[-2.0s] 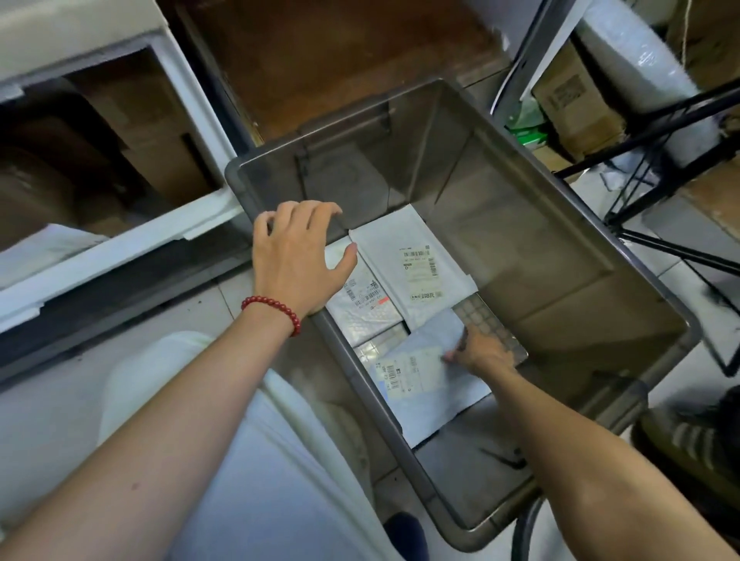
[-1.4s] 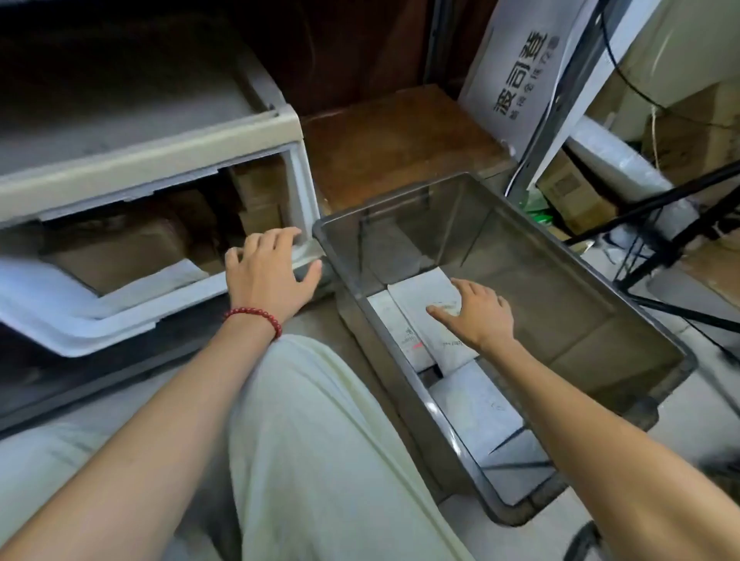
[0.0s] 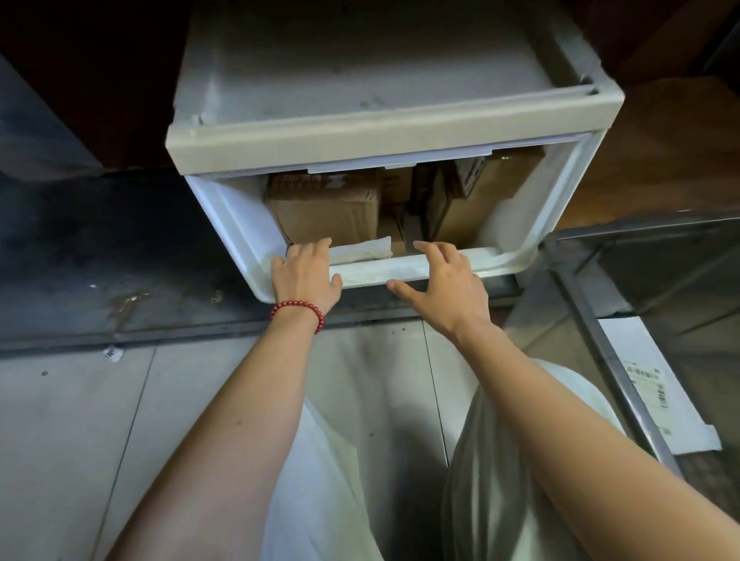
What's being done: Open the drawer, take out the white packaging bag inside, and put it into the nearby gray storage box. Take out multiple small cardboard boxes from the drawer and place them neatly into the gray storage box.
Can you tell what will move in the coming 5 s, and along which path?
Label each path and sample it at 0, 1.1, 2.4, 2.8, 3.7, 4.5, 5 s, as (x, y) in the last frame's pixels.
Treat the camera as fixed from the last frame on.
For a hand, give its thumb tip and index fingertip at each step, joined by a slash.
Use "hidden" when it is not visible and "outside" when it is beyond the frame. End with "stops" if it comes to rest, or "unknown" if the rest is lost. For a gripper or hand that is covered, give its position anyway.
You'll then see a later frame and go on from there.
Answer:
small translucent white packaging bag: (360, 251) (399, 313) outside (703, 491) (739, 502) hidden hidden
left hand: (336, 271)/(326, 238) (363, 307)/(355, 288) (720, 363)/(724, 327) (689, 365)/(698, 344) (690, 359)/(678, 333) (476, 303)/(447, 259) (357, 310)/(314, 262)
right hand: (390, 276)/(417, 239) (459, 277)/(463, 284) outside outside (681, 487)/(697, 483) (575, 282)/(590, 249) (436, 308)/(458, 267)

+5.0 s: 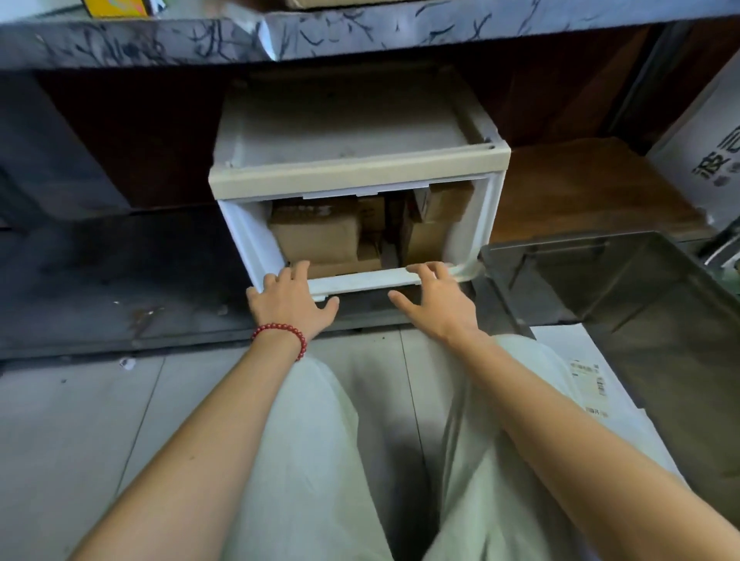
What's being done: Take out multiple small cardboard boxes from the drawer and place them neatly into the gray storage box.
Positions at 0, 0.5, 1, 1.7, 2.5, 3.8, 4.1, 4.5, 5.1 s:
taped cardboard box with white print: (317, 230) (317, 230) (317, 230) (332, 247) (356, 261) (370, 264) (375, 256) (400, 255) (591, 276)
left hand: (335, 292)/(305, 261) (313, 238)/(286, 208) (318, 257)/(298, 222) (326, 244)/(281, 225) (340, 287)/(302, 254) (294, 238)/(308, 254) (300, 244)/(314, 255) (357, 256)/(340, 274) (587, 226)/(561, 236)
right hand: (391, 289)/(409, 264) (357, 262)/(372, 233) (343, 247)/(358, 218) (345, 238)/(367, 217) (392, 261)/(405, 239) (424, 242)/(398, 263) (417, 255)/(407, 255) (430, 244)/(447, 242) (690, 265)/(653, 271)

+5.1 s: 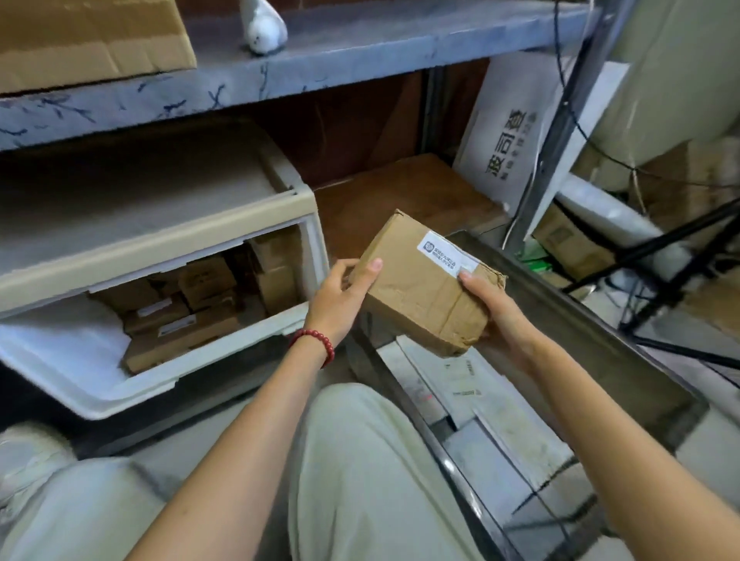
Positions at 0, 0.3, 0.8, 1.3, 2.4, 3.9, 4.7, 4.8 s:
taped cardboard box with white print: (428, 281) (488, 322) (425, 352) (400, 361) hidden hidden hidden hidden
flat cardboard box with red-marked label: (182, 335) (182, 335) (182, 335) (182, 335) (182, 335) (182, 335) (193, 324) (195, 330)
left hand: (377, 256)/(370, 264) (433, 311)/(423, 288) (396, 312)/(384, 290) (396, 314)/(385, 292) (200, 357)/(180, 337) (167, 349)/(152, 328) (171, 353)/(154, 334) (171, 354)/(149, 338)
right hand: (456, 271)/(449, 276) (515, 318)/(512, 332) (443, 346)/(453, 362) (418, 360)/(418, 378) (259, 315)/(278, 293) (223, 327)/(237, 304) (217, 331)/(245, 302) (213, 340)/(242, 308)

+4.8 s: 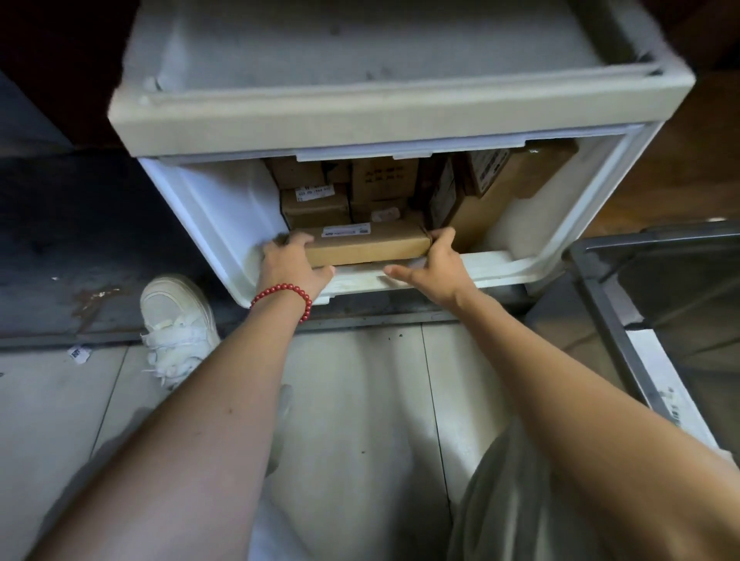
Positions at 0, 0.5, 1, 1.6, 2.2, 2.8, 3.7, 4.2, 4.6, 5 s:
flat cardboard box with red-marked label: (368, 244) (398, 276) (436, 346) (662, 316) outside outside (729, 396) (731, 398) outside (660, 489)
left hand: (333, 265)/(312, 235) (339, 300)/(285, 231) (374, 347)/(292, 257) (538, 307)/(492, 222) outside (717, 356)/(718, 328) (718, 359)/(715, 323) (714, 360)/(710, 323) stops
right hand: (388, 267)/(427, 235) (447, 295)/(496, 222) (508, 332)/(531, 236) (731, 287)/(736, 267) outside (737, 459)/(719, 452) (667, 410)/(660, 420) (662, 409)/(651, 420) (659, 476)/(655, 489) (602, 504)/(616, 522)

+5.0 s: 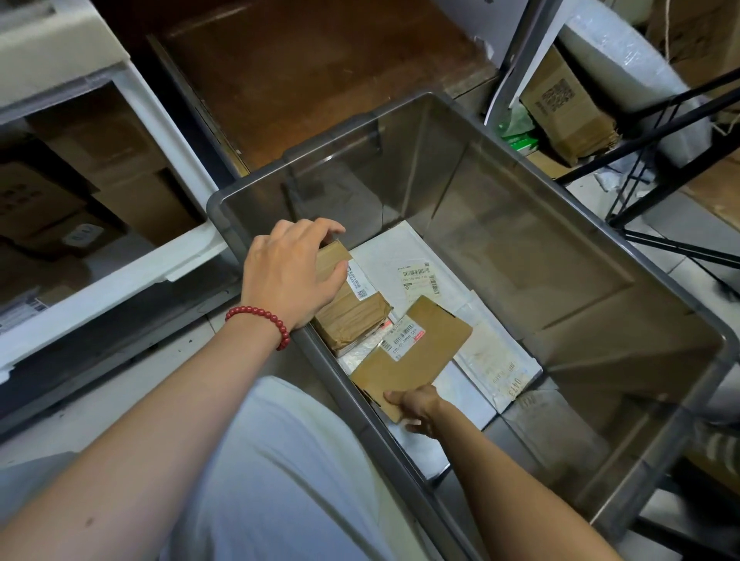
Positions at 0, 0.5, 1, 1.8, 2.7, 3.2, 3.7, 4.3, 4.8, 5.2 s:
flat cardboard box with red-marked label: (412, 356) (424, 371) (413, 410) (424, 447) stops
small cardboard box with black-and-white label: (25, 303) (25, 303) (25, 303) (25, 303) (25, 303) (25, 303) (28, 300) outside outside outside
left hand: (347, 258)/(338, 225) (347, 257)/(338, 224) (348, 253)/(337, 223) (76, 324)/(34, 291) outside outside outside outside outside outside
right hand: (383, 392)/(407, 394) (445, 379)/(461, 369) (421, 424)/(437, 402) (233, 260)/(275, 227) (9, 322)/(64, 275) (18, 305)/(56, 267) (42, 291)/(81, 274) (6, 300)/(45, 266) outside outside

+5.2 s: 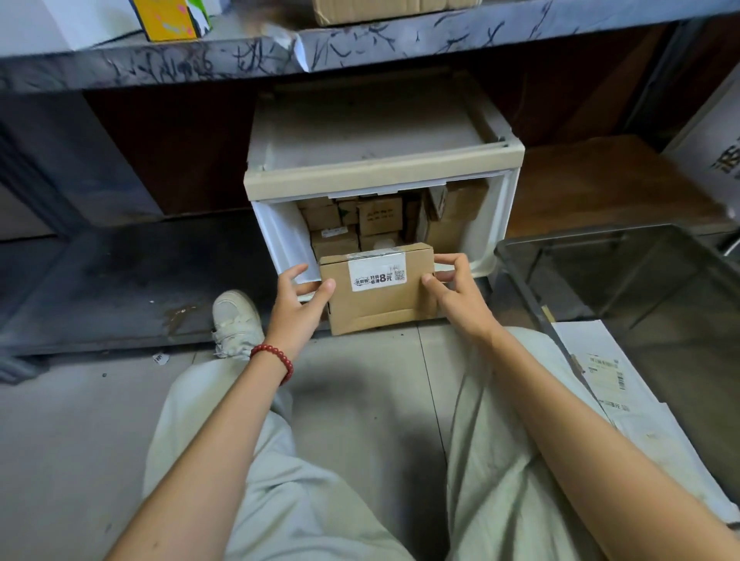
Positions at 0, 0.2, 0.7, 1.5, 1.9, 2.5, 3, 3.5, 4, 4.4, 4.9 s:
small cardboard box with black-and-white label: (379, 288) (385, 274) (409, 259) (656, 296) (651, 408) (604, 475) (626, 478) hidden hidden hidden hidden
left hand: (332, 280)/(310, 265) (337, 268)/(313, 255) (372, 264)/(350, 249) (627, 281)/(627, 250) (591, 315)/(585, 302) (591, 320)/(584, 300) (544, 294)/(533, 269) (397, 273)/(378, 245) (359, 271)/(342, 248) (386, 251)/(372, 230) (384, 245)/(372, 224)
right hand: (426, 273)/(430, 260) (431, 263)/(433, 244) (442, 246)/(452, 231) (634, 282)/(630, 300) (650, 389)/(651, 416) (597, 460)/(609, 461) (599, 370)/(618, 367) (451, 270)/(469, 251) (425, 248)/(463, 221) (430, 238)/(474, 215) (431, 213)/(480, 201)

